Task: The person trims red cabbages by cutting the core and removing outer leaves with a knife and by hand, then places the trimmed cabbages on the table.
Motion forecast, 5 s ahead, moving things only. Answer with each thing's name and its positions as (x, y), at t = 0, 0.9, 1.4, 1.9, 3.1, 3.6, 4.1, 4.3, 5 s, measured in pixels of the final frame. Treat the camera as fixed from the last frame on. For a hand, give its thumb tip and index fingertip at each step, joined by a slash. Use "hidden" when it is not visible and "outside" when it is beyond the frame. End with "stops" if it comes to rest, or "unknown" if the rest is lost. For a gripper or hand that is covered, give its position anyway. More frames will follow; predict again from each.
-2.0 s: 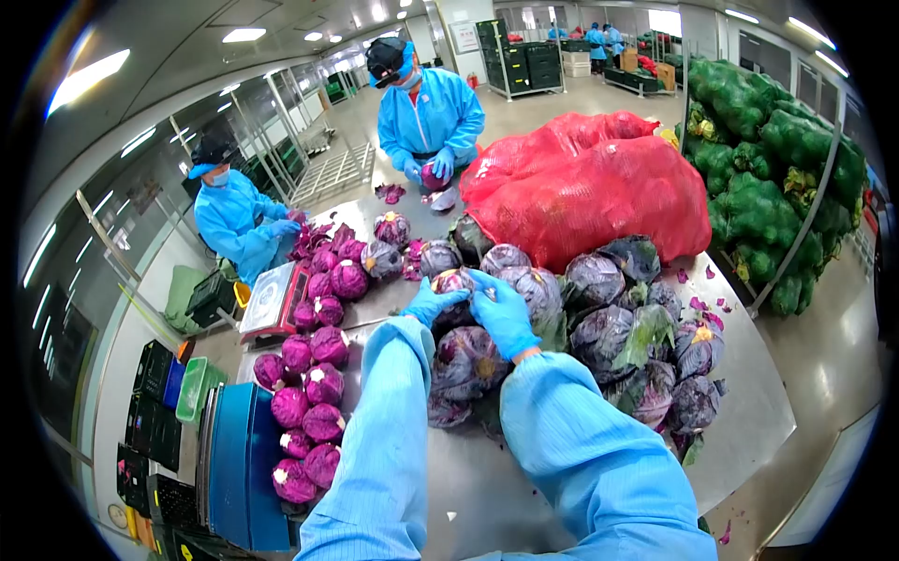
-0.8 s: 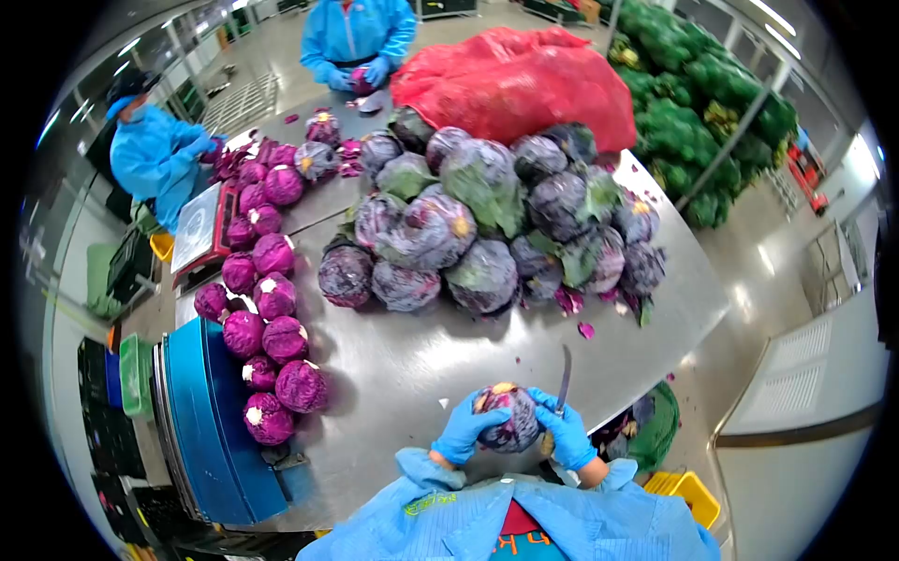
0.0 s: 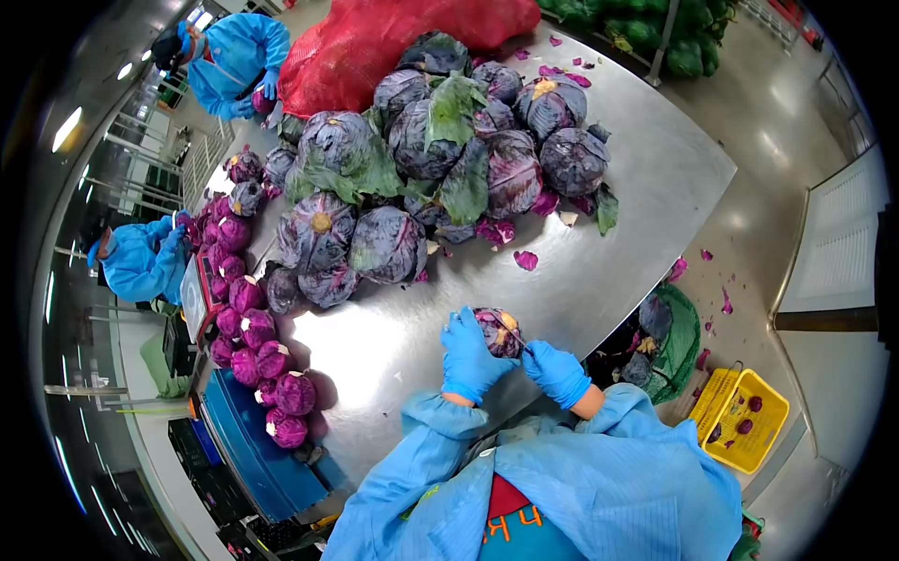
red cabbage: (493, 334) (484, 327) (458, 342) (492, 327) (487, 317) (505, 321) (482, 341) (481, 329) (519, 316)
curved knife with wooden handle: (518, 338) (521, 310) (513, 308) (504, 306) (520, 299) (523, 302) (592, 299) (614, 298) (572, 302)
dark purple cabbage leaf: hidden hidden hidden hidden hidden hidden (539, 308) (577, 315) hidden
left hand: (518, 359)/(468, 309) (498, 358)/(463, 300) (475, 370)/(439, 322) (518, 349)/(461, 304) (503, 344)/(458, 302) (524, 349)/(482, 294) (491, 375)/(456, 311) (491, 368)/(448, 305) (529, 349)/(502, 269)
right hand: (525, 354)/(532, 351) (519, 324)/(525, 324) (480, 346)/(490, 319) (511, 320)/(512, 293) (519, 317)/(527, 297) (517, 309)/(521, 291) (549, 296)/(557, 298) (600, 299)/(600, 311) (538, 325)/(550, 297)

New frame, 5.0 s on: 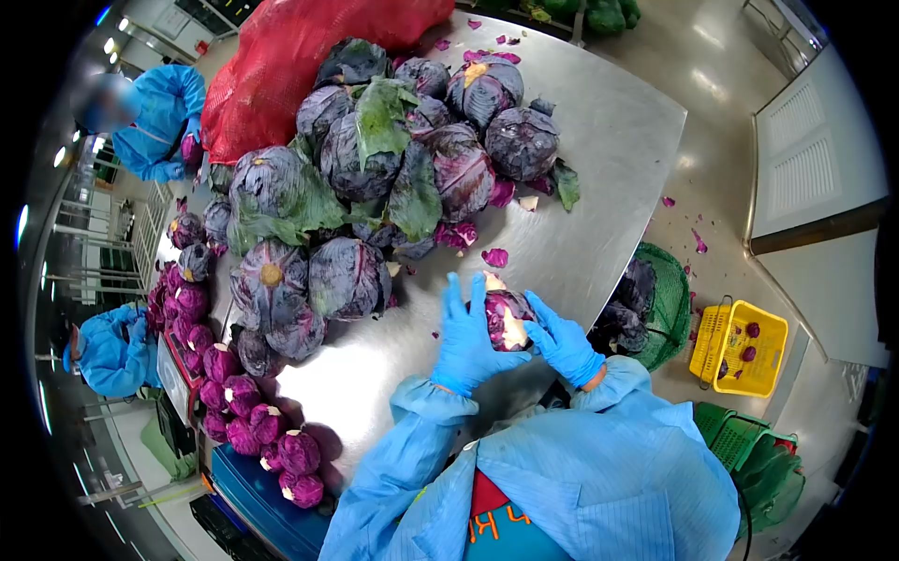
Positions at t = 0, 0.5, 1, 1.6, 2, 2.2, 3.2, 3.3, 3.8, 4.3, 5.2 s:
red cabbage: (506, 321) (504, 313) (512, 326) (488, 325) (469, 339) (478, 335) (472, 360) (479, 355) (494, 348) (468, 321) (472, 320)
curved knife with wooden handle: (556, 291) (519, 305) (550, 271) (513, 281) (511, 290) (510, 294) (606, 259) hidden hidden hidden hidden
purple cabbage leaf: hidden hidden hidden hidden hidden hidden (574, 310) (557, 328) hidden hidden hidden
purple cabbage leaf: hidden hidden hidden hidden hidden hidden hidden hidden (502, 308) (596, 271) hidden
left hand: (525, 352)/(475, 277) (531, 335)/(477, 288) (535, 356)/(484, 301) (514, 356)/(469, 302) (498, 364)/(446, 319) (504, 361)/(458, 310) (490, 390)/(447, 349) (493, 384)/(454, 337) (505, 373)/(476, 317) (493, 347)/(433, 295) (499, 350)/(454, 293)
right hand: (527, 325)/(532, 292) (522, 322)/(527, 284) (535, 282)/(538, 295) (495, 303)/(498, 297) (586, 291)/(598, 265) (502, 322)/(502, 300) (595, 285)/(600, 273) (557, 290)/(570, 259) (508, 293)/(518, 290) (537, 319)/(531, 285) (593, 251)/(604, 246)

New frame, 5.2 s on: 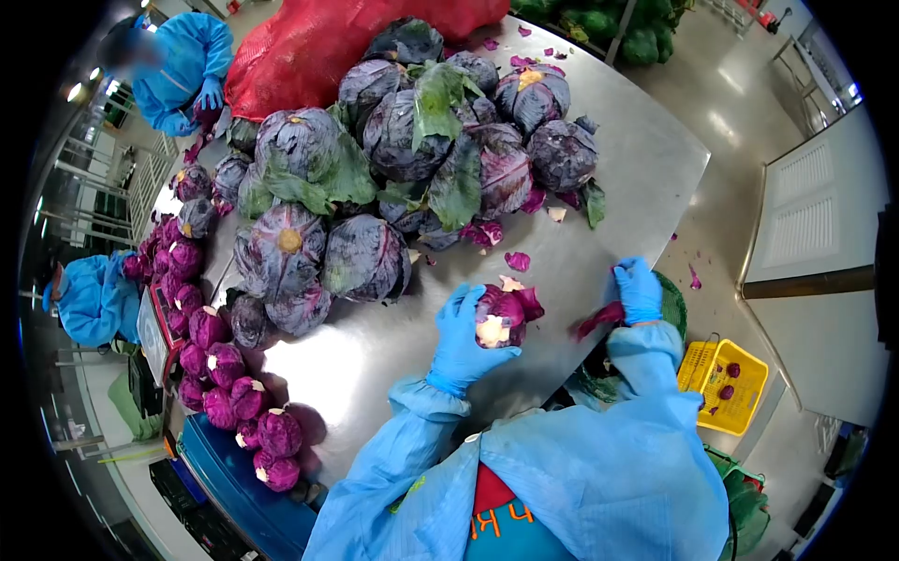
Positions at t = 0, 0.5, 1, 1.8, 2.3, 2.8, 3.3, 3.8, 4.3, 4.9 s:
red cabbage: (496, 318) (510, 314) (511, 309) (508, 319) (486, 328) (488, 336) (475, 337) (484, 323) (496, 321) (499, 325)
curved knife with wooden handle: hidden (547, 300) (546, 291) (523, 300) (547, 271) (531, 292) (515, 312) (499, 332) (512, 292) hidden
left hand: (517, 352)/(482, 289) (527, 342)/(499, 280) (534, 331)/(504, 274) (529, 333)/(495, 287) (511, 354)/(458, 302) (501, 362)/(470, 308) (488, 369)/(456, 307) (511, 343)/(463, 303) (522, 338)/(476, 308) (525, 342)/(469, 298)
right hand: (612, 269)/(622, 266) (525, 321)/(538, 305) (526, 324)/(533, 318) (517, 319)/(526, 311) (532, 304)/(542, 272) (525, 277)/(534, 277) (579, 305)/(576, 309) (506, 348)/(526, 348) (515, 309)/(528, 315) (522, 324)/(540, 332)

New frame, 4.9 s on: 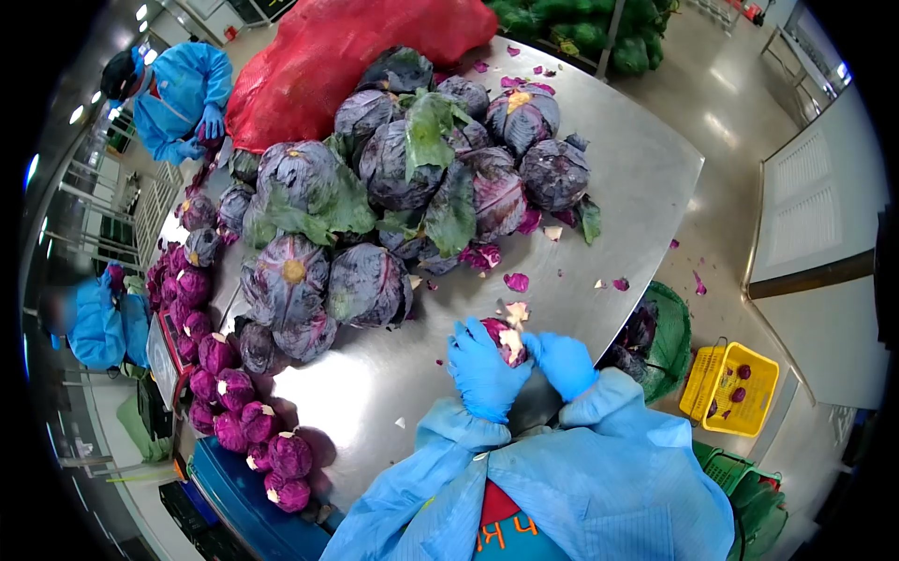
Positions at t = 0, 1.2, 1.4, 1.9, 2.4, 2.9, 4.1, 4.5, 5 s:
red cabbage: (500, 345) (445, 358) (445, 358) (445, 358) (443, 356) (469, 354) (511, 344) (517, 346) (518, 344)
curved knife with wooden handle: hidden (533, 311) (533, 311) (533, 311) (525, 306) hidden (518, 333) (518, 323) (540, 331)
left hand: (525, 360)/(468, 321) (456, 512)/(457, 503) (458, 518)/(459, 509) (462, 539)/(470, 524) (429, 367)/(392, 360) (497, 378)/(444, 326) (539, 369)/(494, 327) (542, 362)/(489, 321) (548, 355)/(491, 316)
right hand: (523, 343)/(542, 350) (588, 465)/(579, 457) (589, 456)/(582, 448) (592, 448)/(575, 445) (549, 325)/(547, 299) (502, 311)/(493, 304) (529, 348)/(543, 344) (527, 337)/(549, 337) (531, 340)/(545, 325)

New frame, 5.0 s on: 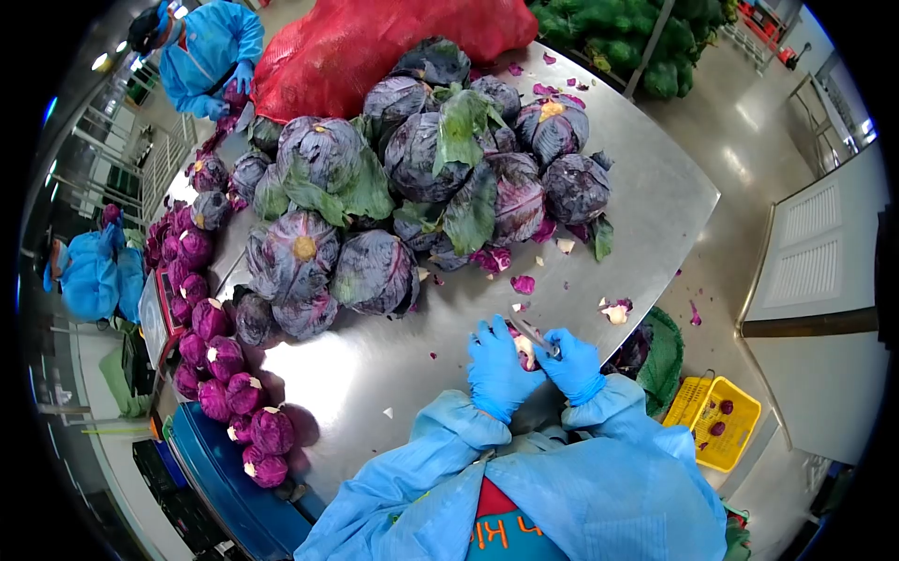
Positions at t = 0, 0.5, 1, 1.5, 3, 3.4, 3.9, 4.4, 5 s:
red cabbage: (517, 351) (529, 350) (502, 368) (522, 362) (500, 391) (480, 388) (486, 411) (488, 382) (493, 367)
curved knife with wooden handle: (541, 341) (549, 319) (552, 328) (555, 339) (522, 351) (506, 367) (482, 392) (639, 338) (516, 380)
left hand: (546, 365)/(496, 319) (558, 372)/(525, 316) (522, 403)/(488, 341) (529, 398)/(523, 321) (512, 420)/(475, 361) (490, 417)/(462, 356) (475, 442)/(486, 375) (474, 372)/(487, 364) (515, 397)/(476, 343)
right hand: (532, 349)/(547, 336) (553, 342)/(560, 335) (625, 350)/(628, 341) (540, 361)/(540, 328) (518, 365)/(525, 358) (602, 354)/(615, 331) (503, 416)/(498, 396) (625, 355)/(633, 346) (522, 393)/(532, 400)

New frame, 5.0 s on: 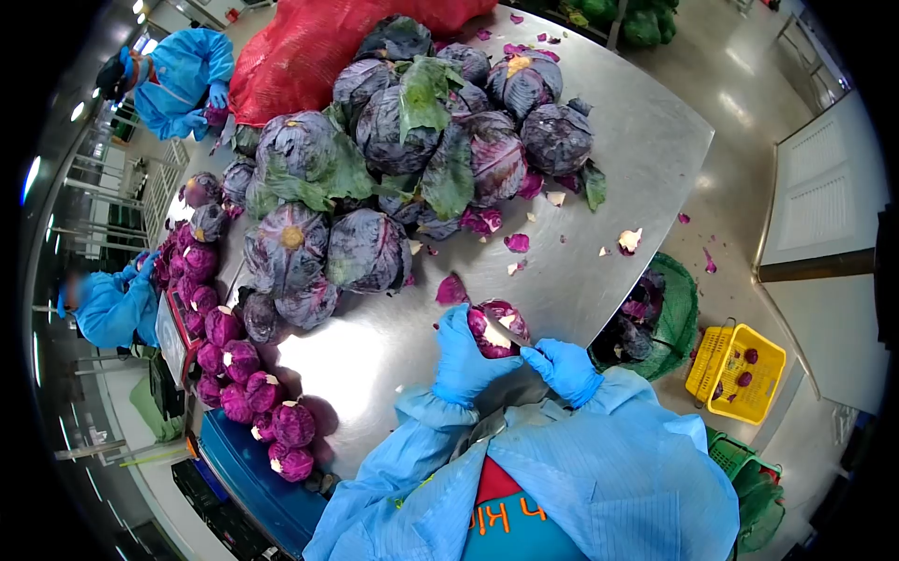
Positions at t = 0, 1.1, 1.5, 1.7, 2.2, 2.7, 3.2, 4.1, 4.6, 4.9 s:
red cabbage: (496, 331) (508, 323) (508, 324) (517, 325) (469, 339) (501, 334) (488, 341) (485, 316) (474, 328) (479, 337)
curved knife with wooden handle: (518, 341) (516, 314) (539, 295) (526, 297) (527, 304) (528, 313) (548, 284) (523, 304) (522, 265) (479, 291)
large magenta cabbage leaf: hidden hidden hidden hidden hidden hidden (520, 302) (596, 272) stops
left hand: (518, 359)/(471, 307) (536, 342)/(475, 299) (535, 346)/(476, 300) (541, 344)/(490, 296) (484, 351)/(438, 320) (519, 355)/(481, 296) (497, 374)/(479, 316) (491, 345)/(475, 280) (496, 361)/(454, 297) (497, 369)/(465, 301)
right hand: (524, 354)/(538, 360) (524, 322)/(540, 333) (529, 310)/(534, 304) (527, 318)/(532, 305) (604, 303)/(608, 299) (506, 325)/(507, 303) (548, 288)/(555, 283) (503, 321)/(503, 304) (505, 286)/(507, 264) (475, 316)/(482, 299)

